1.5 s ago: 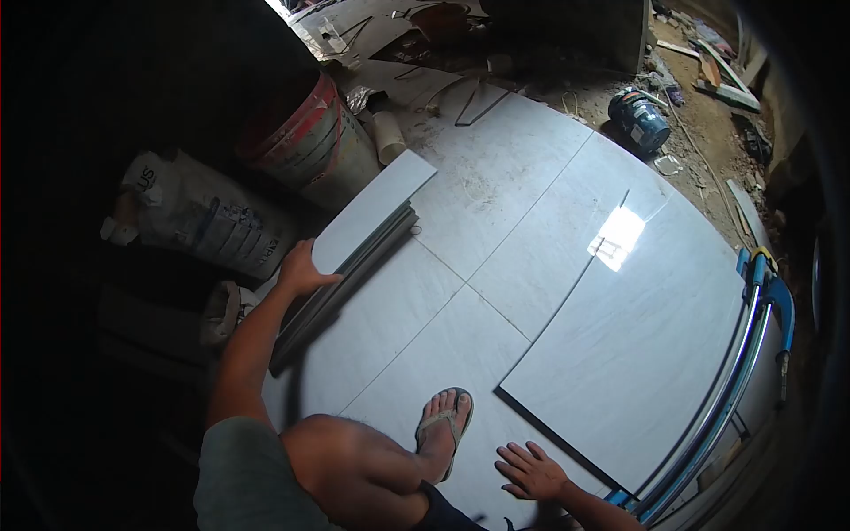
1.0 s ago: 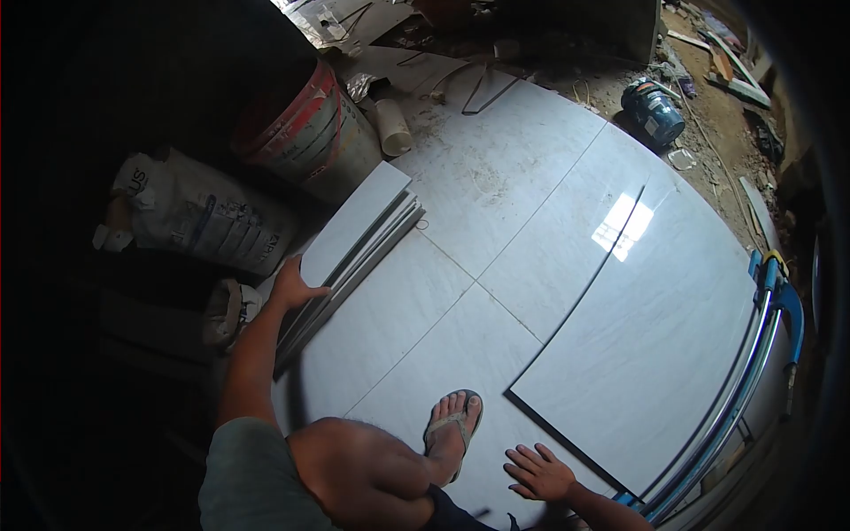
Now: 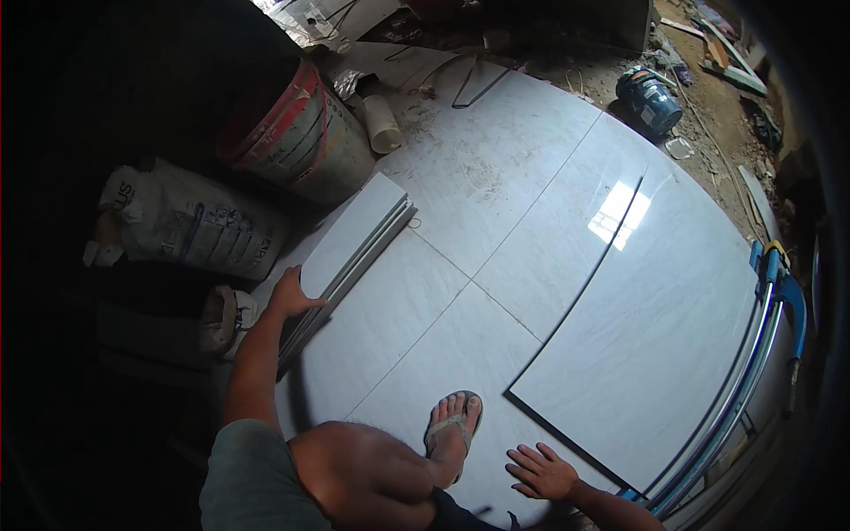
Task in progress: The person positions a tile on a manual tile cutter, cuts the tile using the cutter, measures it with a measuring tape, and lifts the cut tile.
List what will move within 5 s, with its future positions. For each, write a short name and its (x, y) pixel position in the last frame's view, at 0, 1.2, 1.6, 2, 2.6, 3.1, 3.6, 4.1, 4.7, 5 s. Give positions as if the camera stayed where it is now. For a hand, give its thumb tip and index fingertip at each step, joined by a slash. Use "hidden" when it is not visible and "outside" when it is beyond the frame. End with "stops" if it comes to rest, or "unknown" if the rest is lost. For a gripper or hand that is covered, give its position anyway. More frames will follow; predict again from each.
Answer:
narrow white tile strip: (349, 234) (352, 233) (352, 232) (354, 228) (339, 249) stops
left hand: (324, 303)/(300, 267) (323, 307)/(305, 260) (322, 307)/(306, 261) (332, 289)/(312, 238) (437, 296)/(446, 268) (449, 301)/(453, 278) (459, 294)/(452, 273) (459, 293)/(451, 272) (460, 293)/(451, 274) (445, 269)/(446, 278)

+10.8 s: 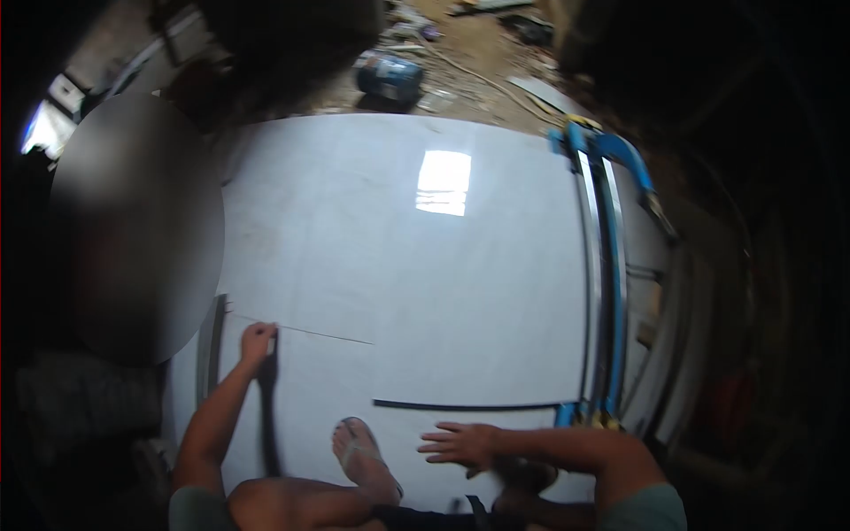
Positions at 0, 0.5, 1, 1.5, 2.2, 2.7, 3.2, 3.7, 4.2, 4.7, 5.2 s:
large white marbled tile: (491, 272) (491, 272) (491, 272) (491, 272) (466, 277) (469, 274) (427, 284) (341, 199) (272, 48) (321, 206) (414, 232)
left hand: (274, 326)/(271, 335) (315, 340)/(314, 350) (465, 449)/(463, 444) (506, 416)/(506, 422) (505, 422)/(493, 403) (470, 390)/(485, 376) (354, 447)/(342, 431) (266, 399)/(282, 376) unknown
right hand: (472, 479)/(428, 459) (496, 282)/(498, 254) (599, 174)/(607, 162) (629, 167)/(624, 149) (525, 152)/(530, 138) (509, 150)/(520, 147) (472, 161)/(485, 154) (551, 50)/(547, 49) (641, 96)/(641, 57) (452, 416)/(426, 404) (434, 420)/(419, 426)

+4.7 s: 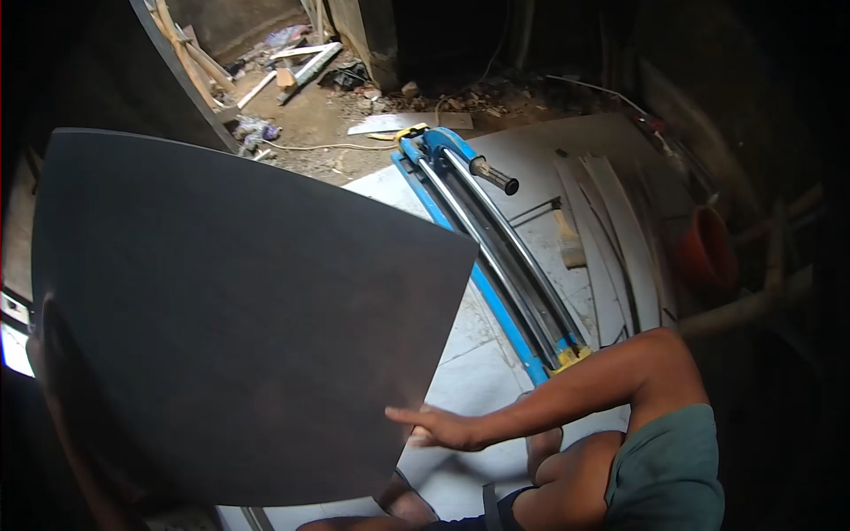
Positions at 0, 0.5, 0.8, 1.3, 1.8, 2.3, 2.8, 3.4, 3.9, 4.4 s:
large white marbled tile: (246, 325) (313, 302) (353, 318) (382, 300) (403, 297) (408, 294) (410, 292) (407, 287) (396, 282) (411, 280)
left hand: (43, 284)/(47, 300) (207, 211)/(194, 230) (298, 227)/(269, 242) (349, 217)/(317, 227) (369, 213)/(340, 227) (376, 213)/(348, 224) (378, 211)/(351, 221) (377, 212)/(352, 221) (377, 212)/(351, 213) (378, 207)/(354, 213)
right hand: (385, 422)/(383, 425) (401, 435)/(409, 448) (421, 447)/(403, 471) (427, 423)/(428, 446) (445, 429)/(446, 428) (450, 424)/(448, 443) (443, 443)/(433, 446) (431, 434)/(418, 439) (394, 429)/(386, 442) (432, 407)/(431, 428)

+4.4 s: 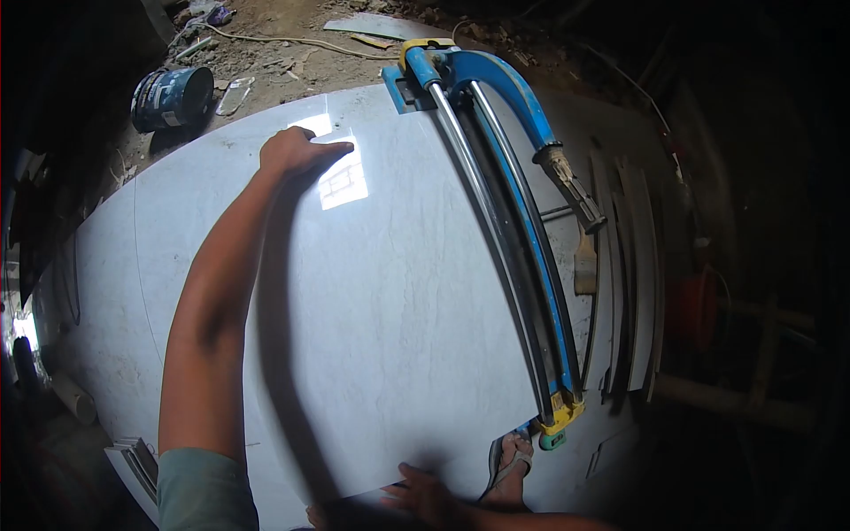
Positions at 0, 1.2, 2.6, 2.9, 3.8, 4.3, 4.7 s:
large white marbled tile: (392, 299) (362, 317) (416, 307) (414, 312) (438, 303) (434, 302) (447, 315)
blue tile cutter lever handle: (531, 113) (531, 113) (553, 66) (551, 70) (543, 92) (576, 167) hidden
left hand: (351, 150)/(307, 148) (249, 393)/(246, 388) (250, 359)/(230, 369) (249, 355)/(226, 367) (290, 339)/(252, 350) (289, 342)/(256, 339) (293, 343)/(257, 342)
right hand: (403, 468)/(391, 472) (461, 439)/(458, 413) (630, 107)/(614, 106) (620, 100)/(615, 107) (602, 150)/(600, 122) (618, 245)/(622, 227) (607, 227)/(607, 191)

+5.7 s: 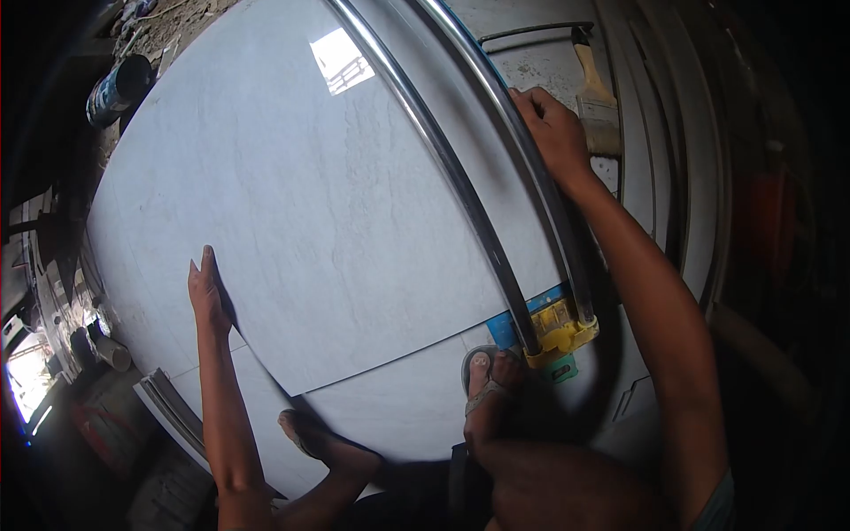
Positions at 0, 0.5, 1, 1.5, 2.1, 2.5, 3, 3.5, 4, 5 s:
large white marbled tile: (352, 179) (365, 173) (366, 172) (370, 169) (366, 162) (364, 162) (367, 170) stops
left hand: (209, 247)/(205, 254) (218, 243)/(210, 253) (220, 240)/(216, 244) (220, 239)/(220, 241) (216, 233)/(215, 240) (214, 229)/(216, 235) (214, 228)/(222, 228) (213, 226)/(231, 226) (211, 226)/(228, 228) (203, 229)/(225, 230)
right hand: (509, 97)/(517, 110) (511, 99)/(522, 114) (518, 102)/(524, 124) (514, 95)/(530, 126) (508, 89)/(523, 122) (508, 93)/(523, 124) (506, 96)/(516, 114) outside outside (505, 104)/(518, 100)

